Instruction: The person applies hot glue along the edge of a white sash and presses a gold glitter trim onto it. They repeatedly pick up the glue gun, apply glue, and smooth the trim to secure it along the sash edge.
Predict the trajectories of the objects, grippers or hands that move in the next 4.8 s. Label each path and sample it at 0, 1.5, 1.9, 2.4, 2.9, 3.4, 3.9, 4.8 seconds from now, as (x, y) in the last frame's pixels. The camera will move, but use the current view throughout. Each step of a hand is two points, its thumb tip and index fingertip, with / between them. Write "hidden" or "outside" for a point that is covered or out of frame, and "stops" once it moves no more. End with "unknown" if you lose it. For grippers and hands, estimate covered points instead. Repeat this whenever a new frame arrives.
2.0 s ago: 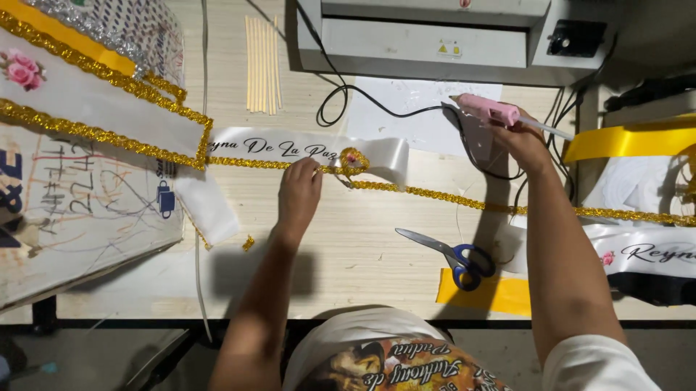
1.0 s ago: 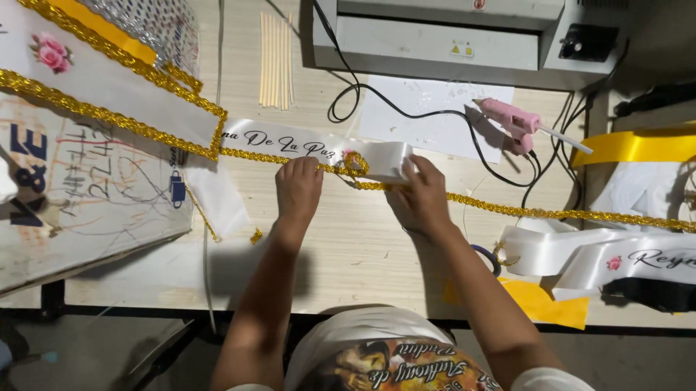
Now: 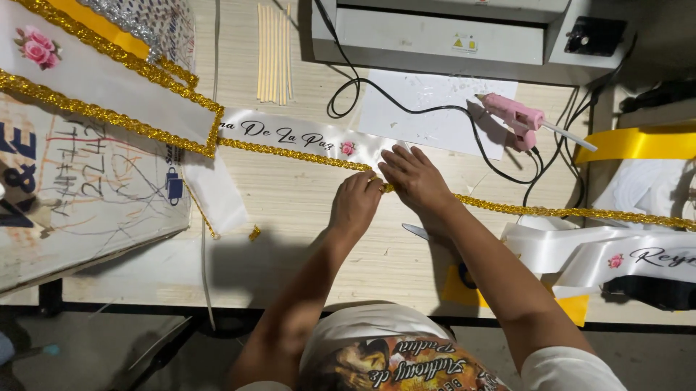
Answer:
pink hot glue gun: (518, 115) (563, 86) (408, 141) (414, 157) (401, 159) (397, 158) (399, 158) (416, 162)
left hand: (379, 191)/(380, 179) (357, 163)/(348, 158) (355, 161)/(346, 156) stops
right hand: (391, 180)/(381, 163) (531, 113)/(539, 104) (408, 159)/(398, 156) (417, 176)/(411, 176) (407, 176)/(412, 180) (402, 175)/(415, 176) (403, 177)/(421, 177) (425, 181)/(431, 178)

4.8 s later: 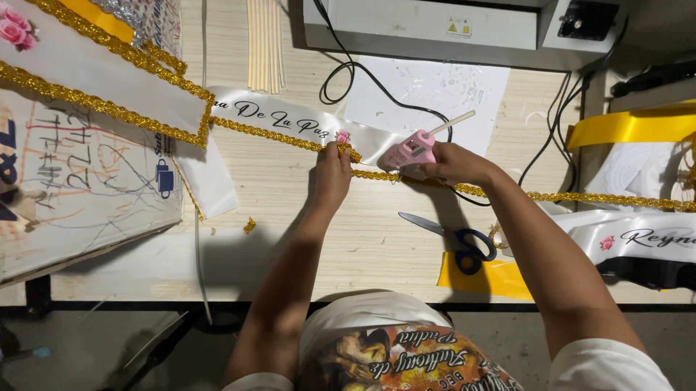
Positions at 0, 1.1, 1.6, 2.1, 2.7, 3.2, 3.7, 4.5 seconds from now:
pink hot glue gun: (413, 151) (431, 154) (439, 157) (524, 102) stops
gold glitter trim: (376, 176) (376, 176) (376, 176) (377, 178) (378, 178) (379, 181) (379, 178) (400, 188)
left hand: (348, 151)/(340, 145) (350, 154)/(341, 145) (349, 153)/(341, 146) (350, 156)/(341, 148) (350, 156)/(341, 147) (351, 160)/(343, 151) (353, 155)/(345, 147) (355, 152)/(349, 156)
right hand: (423, 170)/(428, 168) (441, 172)/(440, 168) (446, 175)/(443, 166) (508, 129)/(504, 120) (536, 154)/(553, 148) (493, 41)/(502, 29) (627, 103)/(630, 96) (354, 184)/(358, 181)

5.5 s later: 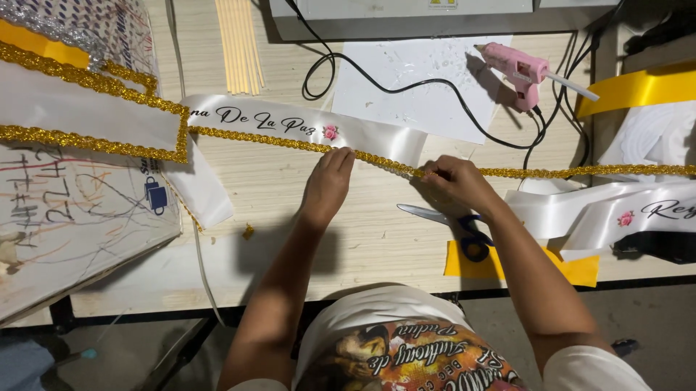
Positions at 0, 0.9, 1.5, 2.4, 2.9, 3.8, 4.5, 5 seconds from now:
left hand: (346, 167)/(352, 152) (346, 173)/(364, 152) (349, 173)/(366, 152) (347, 173)/(365, 152) (351, 173)/(366, 153) (355, 156)/(355, 145) (358, 156)/(357, 145) (364, 159)/(353, 142)
right hand: (427, 179)/(426, 176) (429, 170)/(432, 167) (426, 169)/(431, 171) (420, 171)/(426, 173) (420, 166)/(423, 171) (421, 168)/(429, 171) (421, 169)/(430, 168) (420, 169)/(434, 159)

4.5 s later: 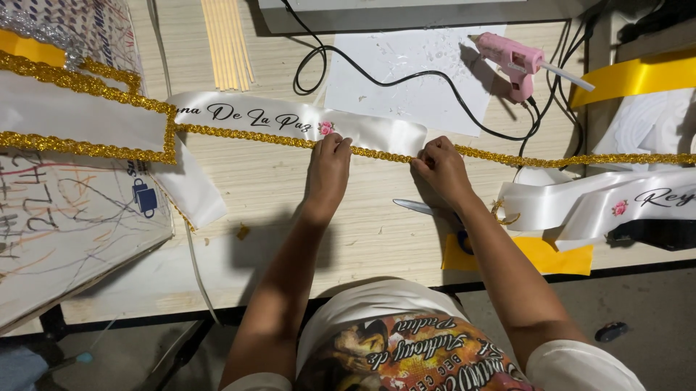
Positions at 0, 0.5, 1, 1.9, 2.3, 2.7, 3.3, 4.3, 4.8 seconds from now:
white "Reyna De La Paz" sash: (258, 117) (257, 118) (257, 120) (259, 116) (256, 118) (265, 122) (284, 105) (258, 107) (256, 117)
gold glitter trim: (385, 156) (384, 156) (388, 158) (390, 157) (388, 155) (391, 151) (409, 146) (392, 155) (386, 155)
left hand: (350, 152)/(349, 140) (356, 154)/(345, 137) (357, 155)/(343, 136) (344, 148)/(323, 135) (252, 131)/(253, 129) (188, 125)/(188, 129) (225, 123)/(225, 114) (198, 119)/(193, 105) (313, 158)/(302, 137)
right hand: (415, 163)/(423, 162) (413, 163)/(427, 152) (373, 178)/(373, 161) (381, 179)/(377, 160) (388, 180)/(378, 162) (408, 168)/(394, 159) (422, 160)/(409, 153) (423, 160)/(416, 151) (388, 170)/(384, 155)

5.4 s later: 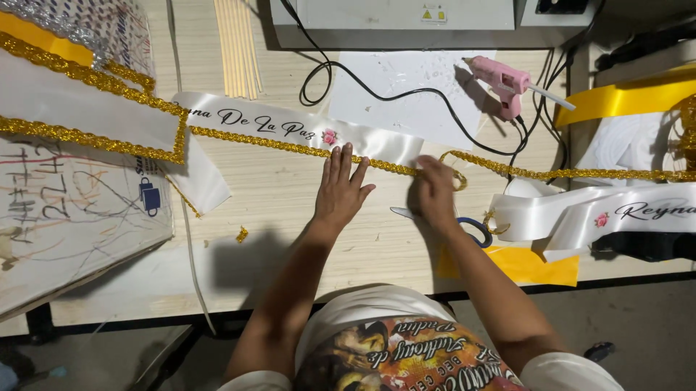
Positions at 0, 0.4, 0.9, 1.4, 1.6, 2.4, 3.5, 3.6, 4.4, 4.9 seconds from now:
pink hot glue gun: (501, 79) (501, 79) (501, 79) (501, 79) (501, 79) (501, 79) (501, 79) (501, 79) (496, 79) (523, 67)
left hand: (374, 187)/(366, 156) (370, 182)/(367, 158) (351, 180)/(348, 159) (354, 185)/(353, 161) (353, 181)/(351, 160) (415, 192)/(415, 169) (381, 175)/(387, 165) (382, 175)/(387, 164) (390, 177)/(391, 171) (400, 175)/(391, 176)
right hand: (422, 180)/(415, 166) (391, 182)/(387, 180) (371, 183)/(374, 178) (382, 184)/(387, 178) (402, 194)/(403, 188) (425, 180)/(430, 167) (459, 249)/(450, 232) (413, 243)/(410, 232) (492, 100)/(501, 90) (506, 91)/(510, 81)

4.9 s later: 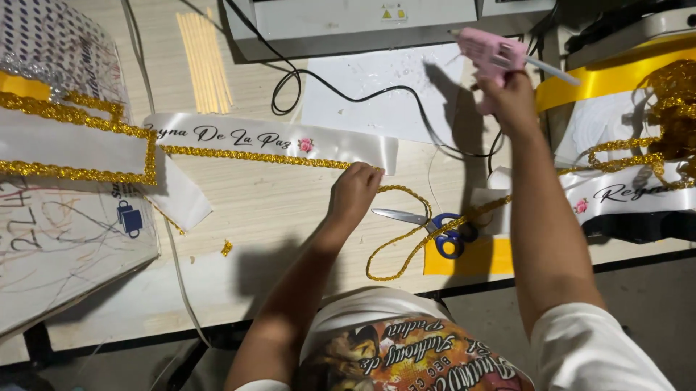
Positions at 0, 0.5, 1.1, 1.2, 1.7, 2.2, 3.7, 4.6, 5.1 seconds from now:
pink hot glue gun: (493, 54) (423, 151) (409, 153) (409, 153) (416, 153) (422, 155) (470, 81) stops
left hand: (383, 175)/(375, 176) (374, 174)/(374, 172) (370, 174)/(373, 172) (370, 174)/(373, 172) (370, 175)/(373, 172) (370, 174)/(372, 172) (375, 170)/(372, 167) (371, 189)/(380, 170) (375, 191)/(389, 171)
right hand: (480, 80)/(484, 69) (429, 164)/(428, 155) (414, 166)/(419, 157) (414, 166)/(419, 157) (420, 166)/(427, 159) (425, 167)/(432, 163) (371, 196)/(378, 187) (404, 176)/(409, 173) (404, 176)/(407, 173)

